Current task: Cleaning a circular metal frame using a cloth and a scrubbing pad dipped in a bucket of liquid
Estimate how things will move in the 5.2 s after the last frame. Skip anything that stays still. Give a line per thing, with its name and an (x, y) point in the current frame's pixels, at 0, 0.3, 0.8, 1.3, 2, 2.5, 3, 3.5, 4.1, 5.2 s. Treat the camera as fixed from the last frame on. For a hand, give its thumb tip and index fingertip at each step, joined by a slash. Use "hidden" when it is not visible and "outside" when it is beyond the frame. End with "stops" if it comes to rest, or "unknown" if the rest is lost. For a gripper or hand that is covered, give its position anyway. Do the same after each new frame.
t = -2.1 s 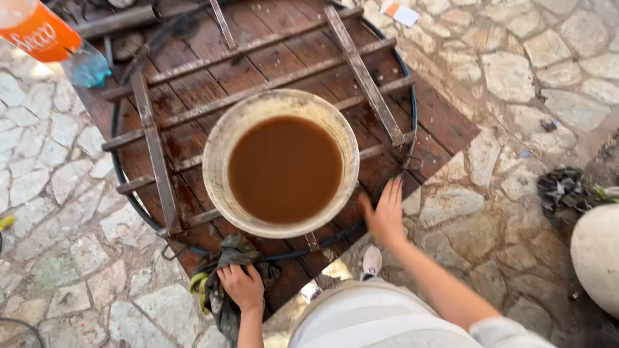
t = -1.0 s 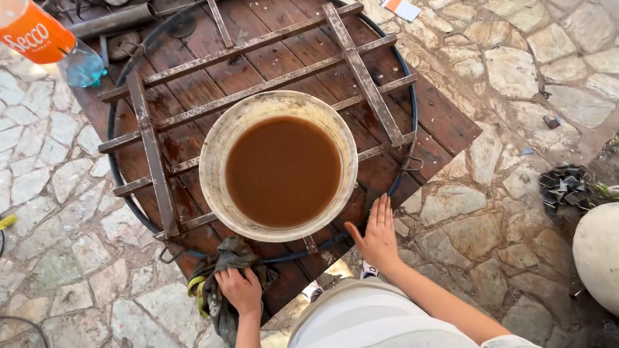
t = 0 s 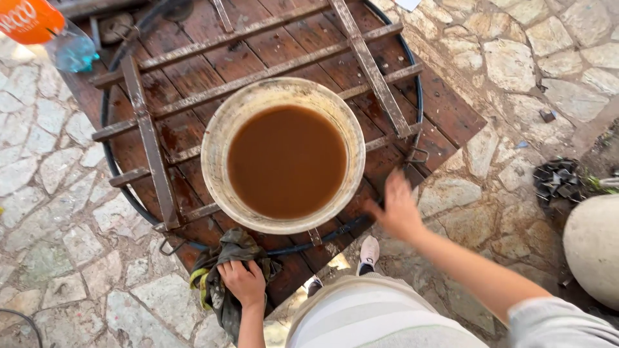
dark olive cloth with yellow trim: (229, 276) (230, 275) (230, 281) (329, 247) (348, 216) (352, 212) (337, 241) (276, 294) (247, 263) (232, 260)
black abrasive scrubbing pad: hidden hidden hidden (430, 179) (514, 185) (504, 187) (481, 187) (412, 175) (301, 144) (453, 93)
left hand: (243, 258)/(236, 252) (244, 257)/(237, 251) (232, 273)/(225, 261) (364, 241)/(357, 247) (373, 212)/(374, 213) (390, 191)/(391, 193) (348, 254)/(351, 252) (248, 318)/(239, 307) (271, 258)/(264, 247) (252, 262)/(241, 262)
right hand: (364, 204)/(390, 173) (366, 203)/(390, 173) (376, 233)/(375, 188) (439, 190)/(436, 177) (521, 195)/(518, 182) (513, 195)/(509, 183) (499, 190)/(494, 178) (439, 170)/(424, 158) (305, 167)/(290, 155) (456, 96)/(462, 88)

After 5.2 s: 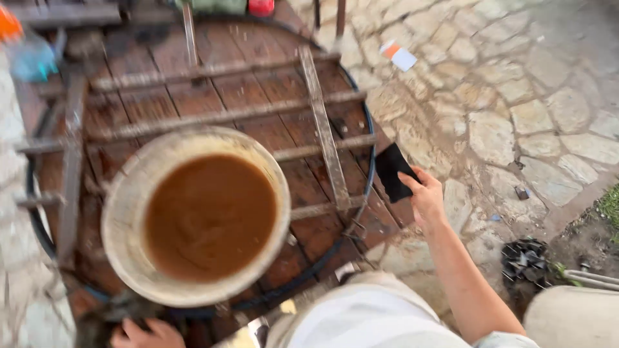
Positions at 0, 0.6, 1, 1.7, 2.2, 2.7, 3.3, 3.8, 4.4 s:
dark olive cloth with yellow trim: (118, 317) outside outside (165, 346) outside (157, 347) (157, 347) (157, 347) (164, 345)
black abrasive scrubbing pad: (396, 172) (366, 183) (372, 184) (369, 167) (374, 187) (360, 216) (376, 194) (374, 180) (371, 166)
left hand: (143, 322)/(129, 320) (182, 323)/(168, 322) (180, 318)/(171, 319) (181, 311)/(172, 317) (182, 316)/(171, 321) (184, 313)/(175, 317) (188, 312)/(179, 314) (187, 309)/(178, 314) (186, 304)/(175, 312)
right hand: (398, 176)/(405, 168) (370, 198)/(363, 176) (372, 209)/(362, 188) (371, 197)/(366, 169) (364, 211)/(370, 185) (367, 226)/(366, 212) (388, 190)/(389, 176) (383, 177)/(369, 160) (393, 182)/(365, 173)

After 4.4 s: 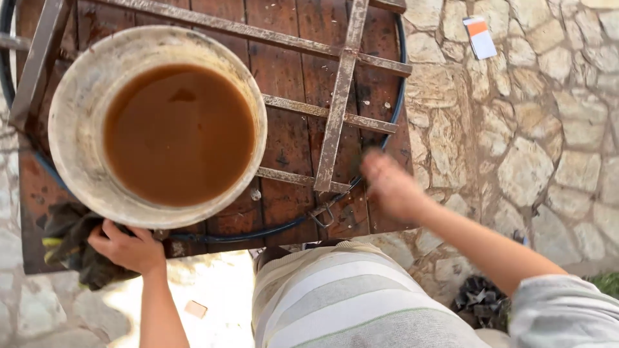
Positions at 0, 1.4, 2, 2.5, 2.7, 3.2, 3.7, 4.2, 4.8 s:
black abrasive scrubbing pad: (371, 159) (374, 156) (360, 175) (360, 169) (360, 173) (360, 173) (363, 171) (374, 150) (368, 162)
right hand: (385, 187)/(362, 162) (361, 190)/(365, 160) (357, 208)/(355, 177) (357, 198)/(356, 170) (354, 204)/(355, 175) (346, 205)/(354, 175) (350, 198)/(360, 172) (358, 173)/(369, 149) (351, 185)/(363, 161)

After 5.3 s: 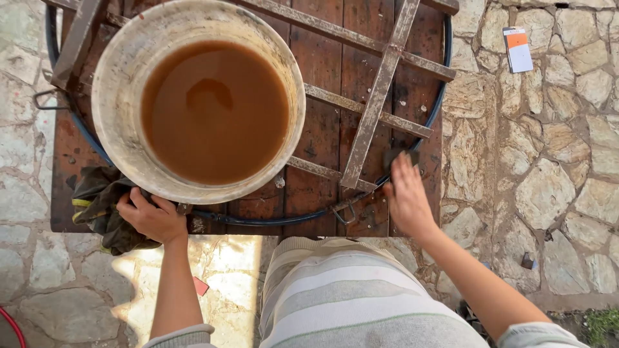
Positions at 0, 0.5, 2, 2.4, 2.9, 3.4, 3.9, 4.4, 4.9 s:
black abrasive scrubbing pad: (400, 161) (396, 163) (385, 172) (390, 169) (389, 176) (394, 170) (400, 160) (404, 157) (390, 169)
right hand: (385, 185)/(393, 161) (386, 193)/(389, 165) (383, 200)/(382, 166) (381, 199)/(385, 166) (386, 204)/(386, 174) (396, 195)/(394, 168) (394, 185)/(396, 156) (395, 181)/(402, 151) (379, 192)/(392, 166)

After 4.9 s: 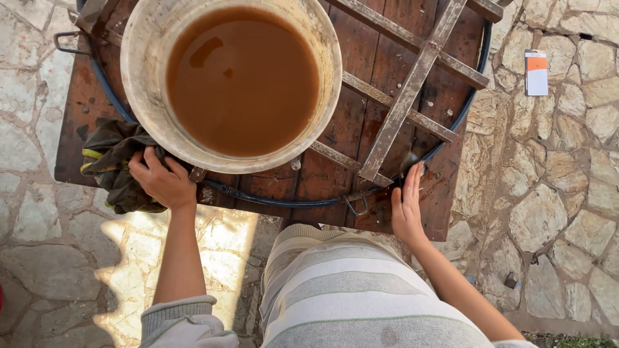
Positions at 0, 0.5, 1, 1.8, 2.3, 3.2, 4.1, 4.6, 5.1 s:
black abrasive scrubbing pad: (411, 167) (416, 163) (420, 158) (430, 150) (430, 150) (428, 159) (417, 166) (427, 157) (422, 160)
right hand: (396, 189)/(414, 164) (399, 179)/(420, 161) (410, 172)/(426, 153) (415, 166)/(433, 148) (416, 165)/(432, 147) (412, 174)/(430, 155) (404, 180)/(415, 162) (406, 172)/(421, 155) (406, 178)/(418, 158)

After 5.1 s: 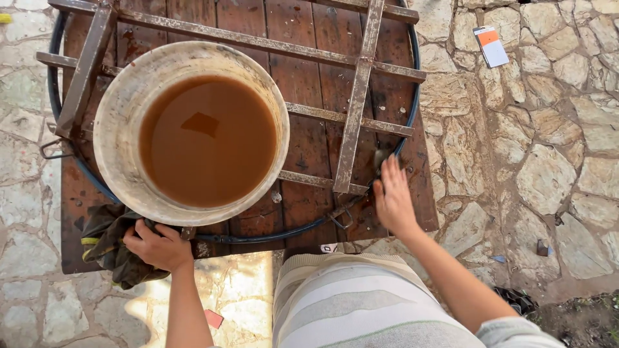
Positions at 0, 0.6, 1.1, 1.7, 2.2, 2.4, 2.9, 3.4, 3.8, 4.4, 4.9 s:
black abrasive scrubbing pad: (386, 161) (397, 153) (389, 151) (397, 152) (396, 181) (410, 172) (414, 207) (407, 253) (362, 303) (305, 296) (267, 288)
left hand: (151, 225)/(141, 219) (153, 222)/(141, 218) (152, 225)/(142, 220) (153, 226)/(141, 221) (149, 223)/(141, 220) (149, 222)/(140, 221) (152, 224)/(143, 219) (152, 223)/(136, 221) (352, 267)/(370, 225) (327, 239)/(343, 230) (280, 236)/(300, 227)
right hand: (375, 182)/(382, 160) (385, 173)/(391, 151) (389, 169)/(389, 149) (386, 174)/(398, 150) (405, 177)/(401, 181) (437, 169)/(407, 156) (501, 184)/(413, 190) (491, 223)/(390, 234) (410, 231)/(386, 300) (342, 221)/(288, 281) (312, 214)/(258, 271)

